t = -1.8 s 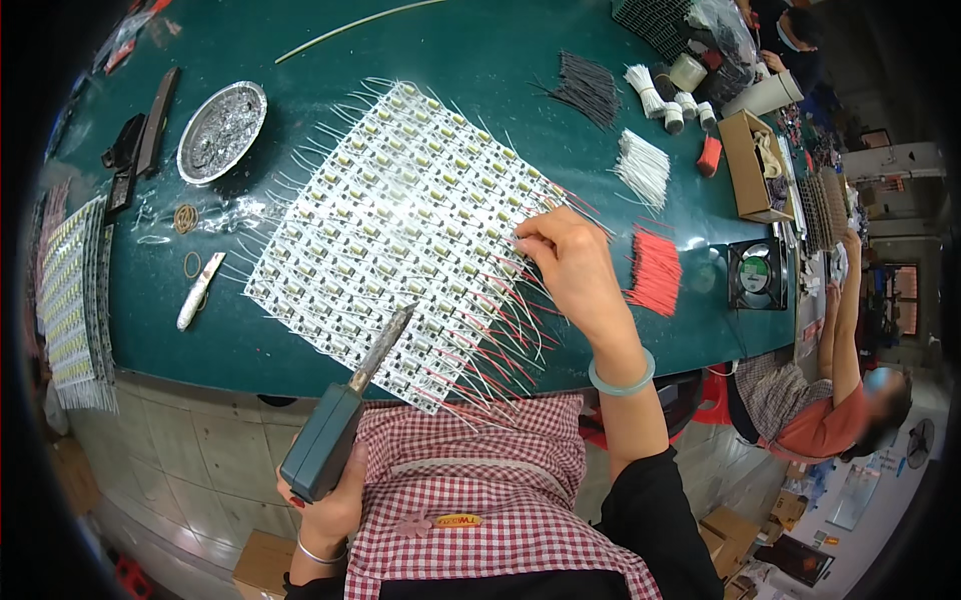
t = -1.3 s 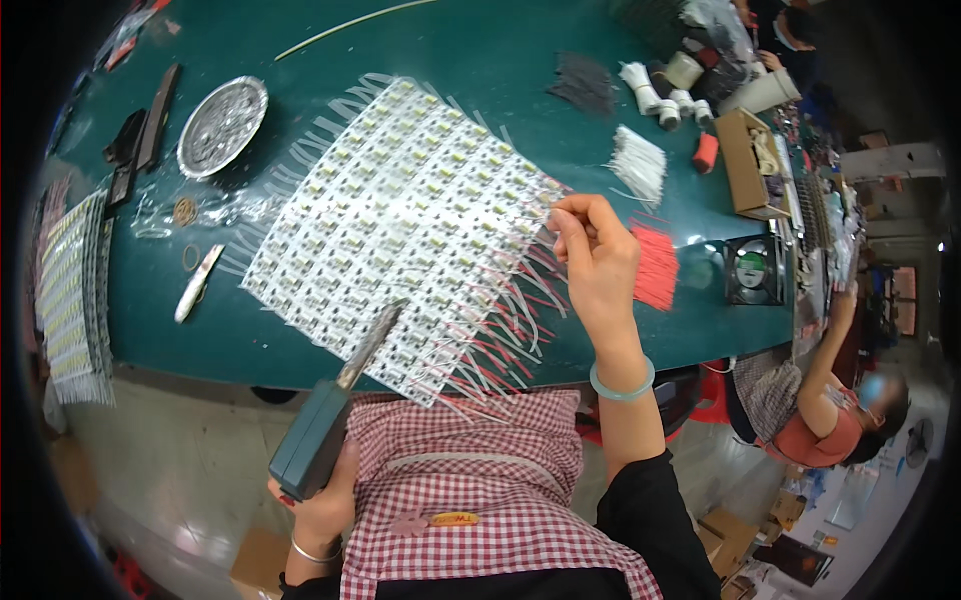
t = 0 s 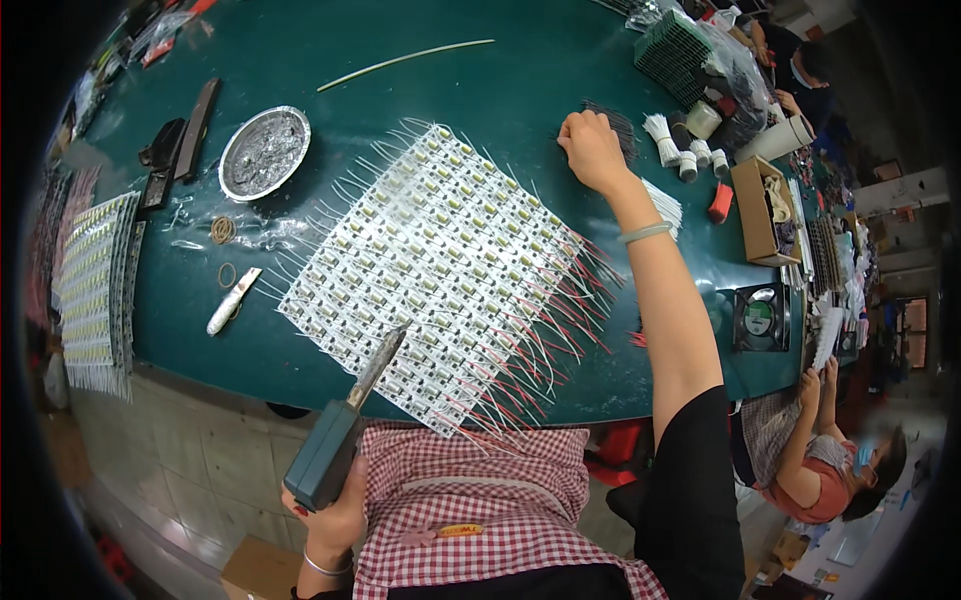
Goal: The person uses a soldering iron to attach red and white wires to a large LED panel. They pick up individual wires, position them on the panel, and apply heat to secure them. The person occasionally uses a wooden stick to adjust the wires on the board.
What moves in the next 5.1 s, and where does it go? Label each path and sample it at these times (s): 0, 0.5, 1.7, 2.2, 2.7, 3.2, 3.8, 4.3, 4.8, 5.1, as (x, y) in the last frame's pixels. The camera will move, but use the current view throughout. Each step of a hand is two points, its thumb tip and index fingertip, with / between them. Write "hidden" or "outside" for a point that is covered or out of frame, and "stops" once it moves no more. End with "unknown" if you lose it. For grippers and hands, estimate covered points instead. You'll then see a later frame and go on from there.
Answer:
dark green soldering gun: (338, 427) (334, 441) (378, 464) (383, 460) (373, 467) (364, 471) (369, 476) (375, 473) (365, 476) (356, 477)
short black wire: (575, 143) (571, 140) (457, 382) (458, 382) (458, 382) (503, 424) (447, 396) (448, 394) (449, 397) (506, 432)
left hand: (362, 462)/(340, 446) (359, 474)/(338, 450) (389, 492)/(379, 475) (392, 486)/(382, 475) (386, 491)/(377, 475) (377, 498)/(366, 478) (379, 499)/(370, 487) (384, 496)/(374, 486) (378, 503)/(366, 486) (373, 504)/(360, 486)
right hand: (562, 142)/(565, 137) (573, 113)/(573, 111) (470, 398)/(468, 386) (470, 397)/(468, 387) (470, 397)/(468, 387) (521, 435)/(520, 425) (456, 410)/(455, 401) (457, 408)/(456, 400) (464, 413)/(462, 404) (523, 443)/(521, 434)

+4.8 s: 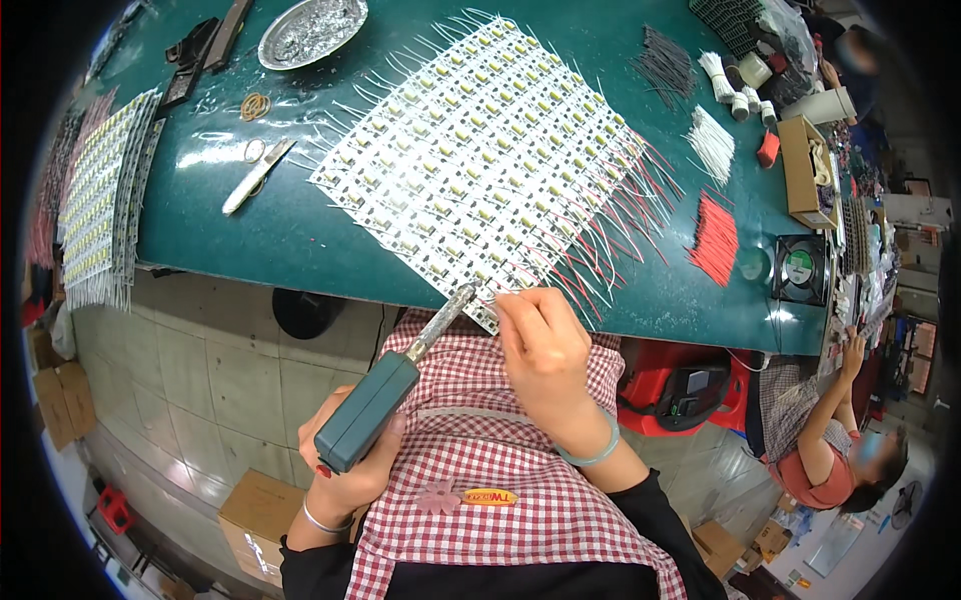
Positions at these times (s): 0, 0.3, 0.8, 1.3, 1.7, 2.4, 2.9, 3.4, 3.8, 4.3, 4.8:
dark green soldering gun: (384, 385) (374, 385) (376, 395) (381, 395) (384, 394) (360, 391) (123, 165) (166, 120) (141, 113) stops
thin wooden stick: hidden hidden hidden hidden hidden hidden outside outside outside outside (360, 312)
short black wire: (493, 294) (559, 333) (478, 310) (476, 312) (476, 312) (476, 311) hidden hidden hidden hidden hidden
left hand: (395, 422)/(384, 399) (389, 423)/(376, 399) (387, 429)/(374, 408) (391, 429)/(378, 410) (393, 425)/(381, 410) (374, 424)/(358, 403) (151, 167)/(158, 165) (163, 116)/(171, 129) (270, 23)/(276, 14) outside (289, 421)/(301, 437)
right hand: (507, 315)/(508, 302) (577, 349)/(579, 334) (488, 321)/(490, 312) (484, 319)/(489, 309) (483, 319)/(490, 310) (486, 320)/(491, 311) (519, 341)/(522, 334) (540, 338)/(544, 330) (548, 230)/(545, 220) (522, 264)/(517, 253) (527, 246)/(526, 236)

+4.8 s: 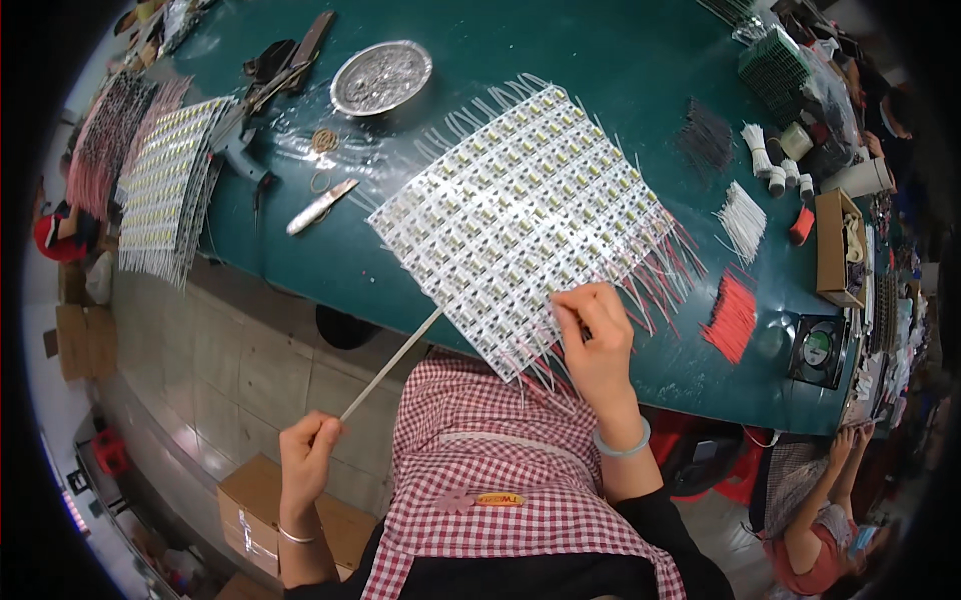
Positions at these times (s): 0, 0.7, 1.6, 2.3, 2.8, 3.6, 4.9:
thin wooden stick: (411, 340) (415, 348) (415, 344) (450, 313) (494, 273) (513, 264) (518, 273)
left hand: (334, 416)/(341, 431) (347, 408)/(348, 424) (349, 409)/(348, 429) (390, 371)/(386, 374) (423, 334)/(421, 336) (434, 330)/(444, 313) (440, 343)/(450, 328)
right hand: (560, 308)/(560, 300) (557, 305)/(556, 299) (552, 304)/(552, 298) (550, 306)/(551, 299) (545, 309)/(547, 302) (542, 316)/(542, 306) (590, 228)/(580, 220)

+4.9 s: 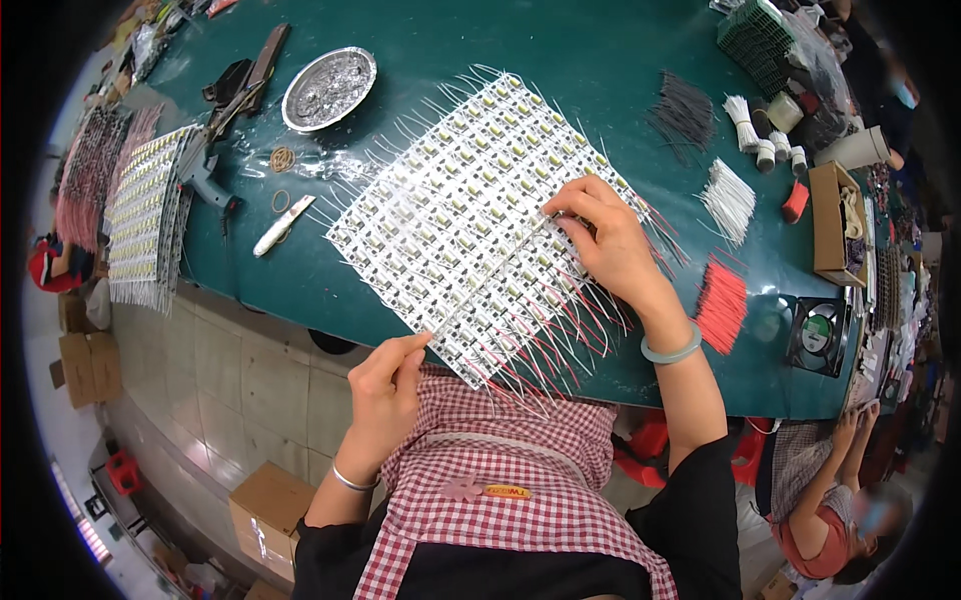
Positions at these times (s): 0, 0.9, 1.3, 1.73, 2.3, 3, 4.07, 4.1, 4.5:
thin wooden stick: (488, 276) (494, 279) (505, 282) (500, 289) (504, 289) (515, 294) (473, 272) stops
left hand: (416, 351)/(425, 335) (418, 351)/(432, 327) (421, 368)/(452, 333) (426, 365)/(452, 333) (430, 367)/(456, 332) (443, 390)/(473, 340) (410, 370)/(426, 331) (405, 368)/(420, 331) (404, 366)/(418, 335)
right hand: (565, 222)/(552, 214) (585, 227)/(553, 223) (589, 230)/(557, 226) (555, 281)/(521, 268) (552, 279)/(521, 273) (564, 293)/(531, 278) (583, 278)/(565, 253) (594, 268)/(576, 241) (592, 258)/(576, 230)

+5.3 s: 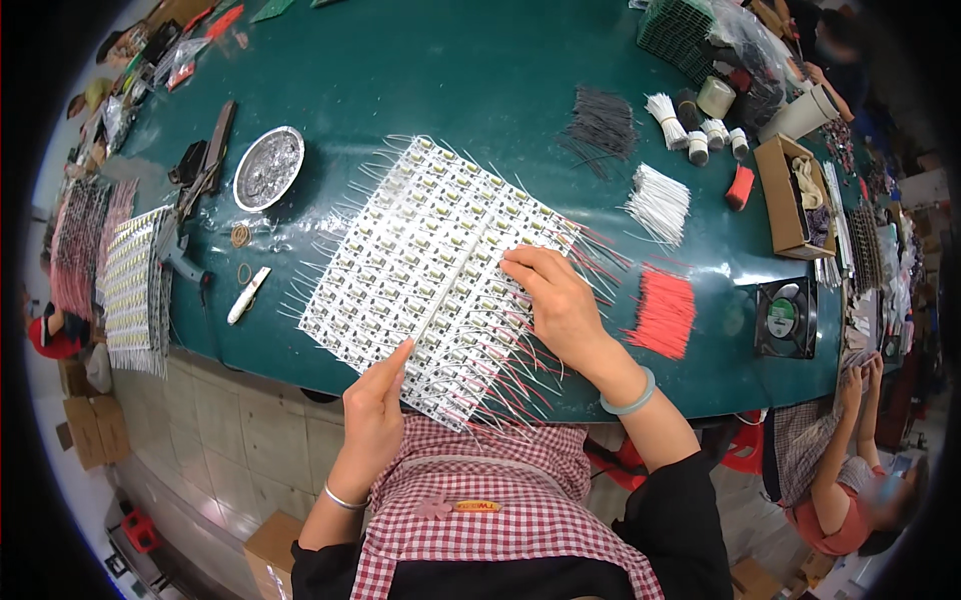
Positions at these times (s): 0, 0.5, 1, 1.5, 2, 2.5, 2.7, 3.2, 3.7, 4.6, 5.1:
thin wooden stick: (452, 277) (483, 237) (490, 236) (497, 238) (509, 244) (516, 250) (514, 250) (523, 247) (521, 250) (381, 93) (390, 99)
left hand: (397, 375)/(405, 344) (425, 324)/(440, 290) (426, 320)/(449, 287) (430, 329)/(455, 292) (447, 336)/(472, 293) (451, 334)/(481, 295) (450, 338)/(480, 296) (457, 342)/(483, 293) (464, 342)/(483, 291) (349, 149)/(359, 117) (295, 178)/(296, 150)
right hand: (529, 289)/(510, 266) (531, 291)/(509, 265) (532, 292)/(509, 266) (566, 214)/(541, 172) (561, 198)/(539, 176) (546, 192)/(547, 186) (555, 193)/(554, 184) (559, 265)/(532, 236) (562, 257)/(541, 220) unknown

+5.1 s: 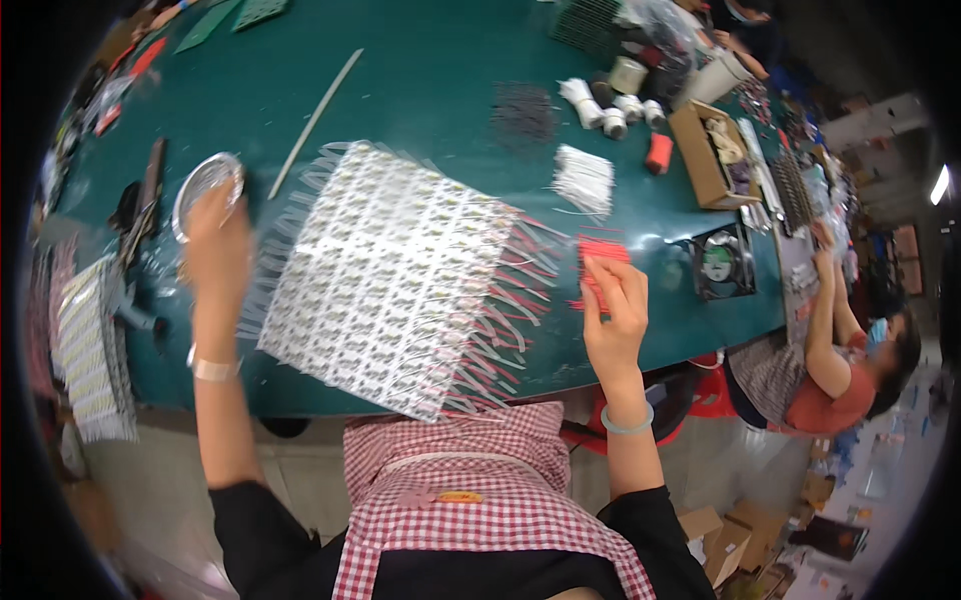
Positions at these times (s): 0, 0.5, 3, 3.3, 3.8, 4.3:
dark green soldering gun: (117, 288) (117, 288) hidden hidden (113, 224) (129, 223)
short red wire: hidden (597, 288) (512, 221) (531, 220) stops
left hand: (227, 208)/(226, 179) (156, 324)/(154, 347) unknown
right hand: (577, 288)/(581, 259) (592, 315)/(599, 291) (538, 238)/(542, 233) (573, 227)/(575, 226) (615, 268)/(611, 261) (615, 265)/(609, 254)

